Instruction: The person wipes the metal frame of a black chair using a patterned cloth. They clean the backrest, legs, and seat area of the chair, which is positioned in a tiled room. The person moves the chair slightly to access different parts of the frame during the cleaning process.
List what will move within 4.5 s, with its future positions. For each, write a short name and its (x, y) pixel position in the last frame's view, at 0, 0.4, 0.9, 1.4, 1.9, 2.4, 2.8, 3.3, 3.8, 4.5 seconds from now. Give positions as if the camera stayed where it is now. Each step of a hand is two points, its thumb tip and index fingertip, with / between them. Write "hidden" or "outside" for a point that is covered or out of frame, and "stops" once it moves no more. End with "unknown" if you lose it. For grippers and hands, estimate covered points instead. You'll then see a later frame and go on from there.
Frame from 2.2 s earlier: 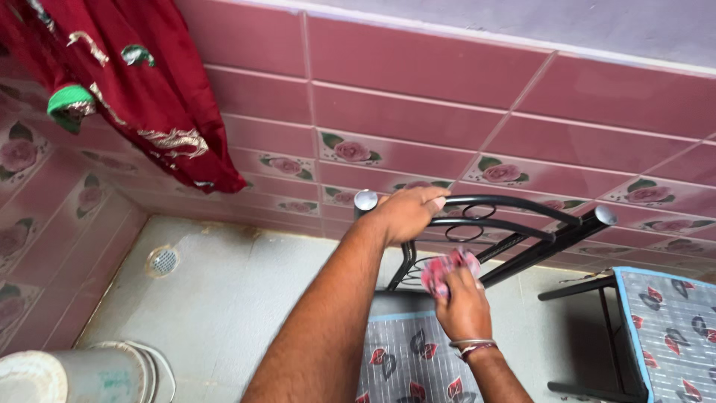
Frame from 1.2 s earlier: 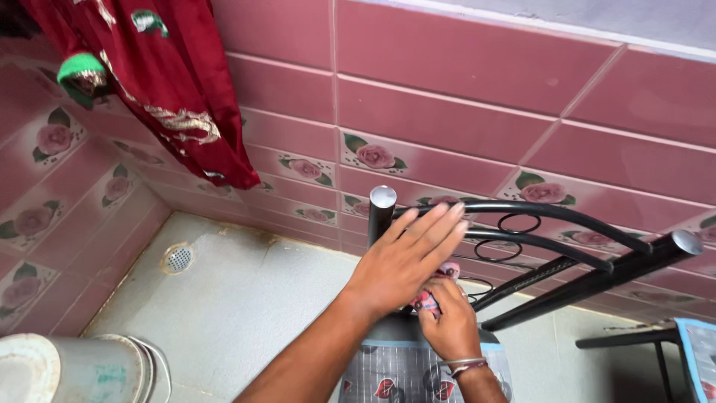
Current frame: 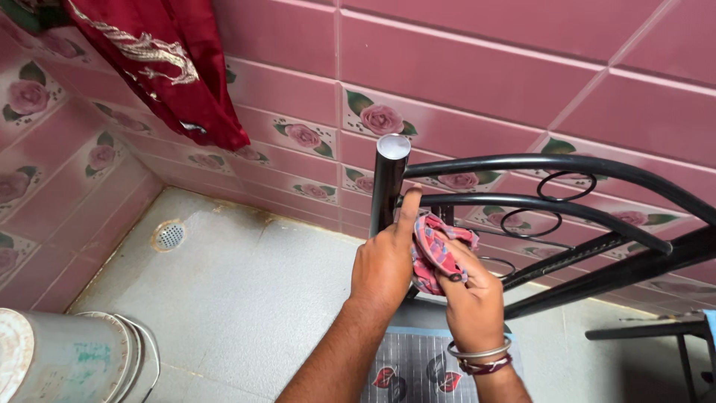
red checked cloth: (440, 252) (443, 249) (445, 242) (458, 242) (458, 218) (589, 234) (509, 247) (541, 261) (567, 265) (541, 262)
left hand: (399, 245)/(411, 188) (405, 243)/(411, 189) (407, 241)/(410, 190) (393, 247)/(360, 215) (392, 235)/(368, 221) (464, 252)/(464, 203) (451, 241)/(464, 185) (453, 250)/(460, 188) (452, 244)/(456, 188) (458, 247)/(458, 190)
right hand: (437, 264)/(435, 234) (438, 270)/(438, 236) (441, 274)/(441, 234) (447, 278)/(448, 242) (442, 264)/(435, 223) (553, 266)/(572, 226) (476, 285)/(476, 242) (526, 303)/(524, 270) (535, 293)/(541, 266) (502, 307)/(499, 285)

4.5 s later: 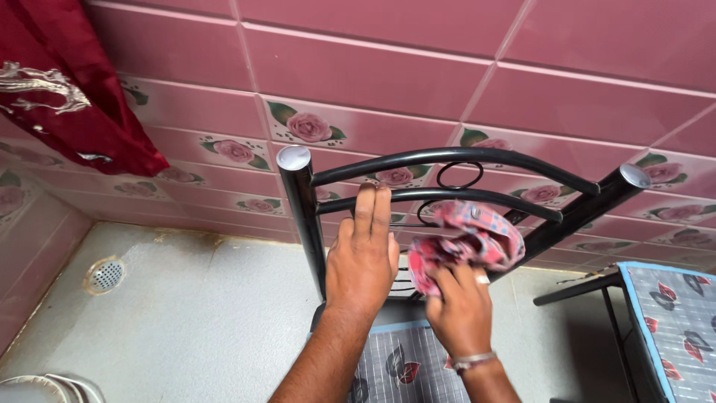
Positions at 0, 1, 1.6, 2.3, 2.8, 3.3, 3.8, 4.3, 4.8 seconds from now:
red checked cloth: (467, 243) (452, 354) (442, 333) (492, 292) (453, 278) (443, 259) (409, 278) stops
left hand: (391, 241)/(380, 189) (431, 321)/(418, 283) (422, 326)/(425, 325) (414, 288)/(399, 275) (376, 247)/(371, 254) (378, 248)/(372, 250) stops
right hand: (440, 290)/(434, 270) (470, 340)/(462, 337) (410, 387)/(412, 347) (500, 313)/(519, 287) (458, 294)/(463, 263) (435, 279)/(440, 247) (415, 300)/(410, 271) (425, 295)/(418, 265) (414, 306)/(407, 281)

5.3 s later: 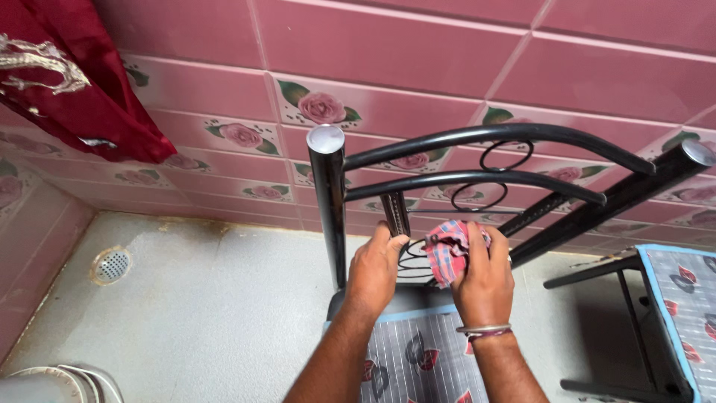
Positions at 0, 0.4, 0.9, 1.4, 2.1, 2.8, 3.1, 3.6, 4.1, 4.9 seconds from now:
red checked cloth: (451, 250) (439, 268) (427, 269) (438, 340) (424, 365) (432, 310) (408, 272) (420, 289) (397, 281) (405, 258)
left hand: (404, 236)/(394, 235) (406, 236)/(396, 234) (406, 239)/(393, 242) (404, 319)/(398, 287) (414, 332)/(427, 338) (401, 330)/(391, 319) outside/(372, 380) outside/(373, 382) outside/(372, 381) outside/(369, 379)
right hand: (466, 260)/(468, 220) (452, 293)/(449, 262) (419, 293)/(415, 270) (460, 340)/(445, 319) (425, 362)/(420, 324) (444, 326)/(448, 298) (412, 285)/(410, 259) (420, 313)/(421, 284) (401, 296)/(398, 271) (408, 270)/(408, 244)

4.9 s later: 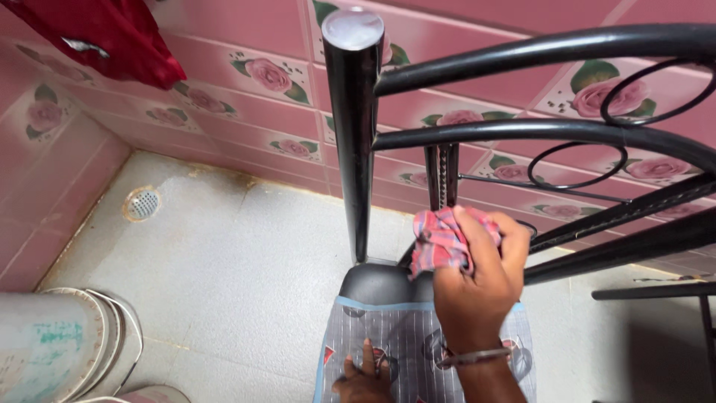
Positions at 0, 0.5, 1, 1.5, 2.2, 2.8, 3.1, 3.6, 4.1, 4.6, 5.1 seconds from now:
red checked cloth: (450, 238) (449, 206) (442, 210) (442, 234) (421, 276) (431, 267) (401, 283) (477, 276) (442, 272) (466, 256) (537, 292)
left hand: (392, 393)/(384, 360) (389, 369)/(382, 349) (392, 349)/(382, 331) (393, 351)/(378, 331) (394, 359)/(373, 334) (390, 376)/(382, 349) (392, 367)/(377, 353) (391, 356)/(403, 322) (396, 365)/(405, 323) (393, 362)/(402, 322) (390, 362)/(403, 319)
right hand: (451, 253)/(457, 221) (456, 217)/(465, 180) (444, 216)/(452, 178) (438, 238)/(450, 213) (428, 292)/(430, 270) (434, 283)/(444, 252) (409, 298)/(402, 267) (479, 282)/(491, 267) (446, 282)/(444, 254) (471, 267)/(478, 240) (536, 305)/(537, 285)

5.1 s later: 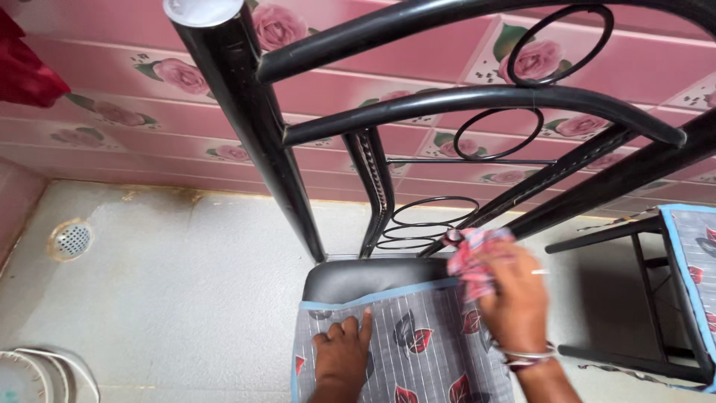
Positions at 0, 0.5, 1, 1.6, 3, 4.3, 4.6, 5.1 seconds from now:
red checked cloth: (478, 260) (510, 238) (536, 211) (585, 169) (426, 253) (408, 257) (400, 248) (408, 248)
black metal chair with backrest: (431, 226) (431, 226) (425, 213) (417, 213) (419, 215) (423, 229) stops
left hand: (358, 355)/(365, 309) (512, 221)/(517, 188) (480, 197)/(445, 210) (479, 196)/(443, 212) (484, 183)/(462, 195) (340, 346)/(349, 300) (339, 340)/(347, 298) (335, 347)/(350, 299)
right hand: (479, 273)/(476, 254) (510, 236)/(517, 220) (538, 207)/(557, 185) (583, 177)/(609, 142) (410, 243)/(415, 235) (411, 252)/(410, 248) (404, 247)/(401, 242) (411, 258)/(424, 240)

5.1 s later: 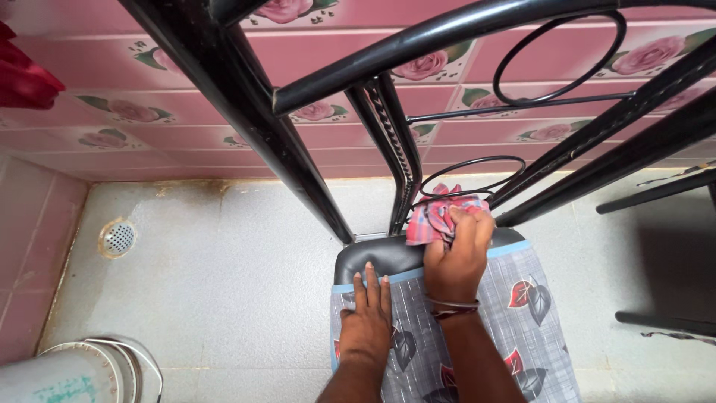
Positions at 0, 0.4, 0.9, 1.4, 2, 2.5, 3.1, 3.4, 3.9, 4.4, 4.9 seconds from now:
red checked cloth: (443, 216) (458, 221) (621, 236) outside outside outside outside (709, 208) outside (681, 124) (668, 125)
black metal chair with backrest: (459, 199) (459, 199) (459, 199) (459, 199) (466, 176) (474, 172) (525, 164) (525, 164) (497, 163) (495, 175) (495, 162)
left hand: (372, 324)/(383, 274) (383, 328)/(384, 273) (432, 302)/(436, 269) outside (678, 6)/outside (667, 6)/outside outside (692, 142)/(682, 135) (643, 80)/outside (638, 86)/outside (638, 73)/outside
right hand: (447, 227)/(461, 206) (457, 243)/(460, 212) (611, 264)/(660, 226) outside outside outside outside/(708, 136) (715, 197)/outside (686, 125)/outside (665, 138)/outside (628, 119)/outside

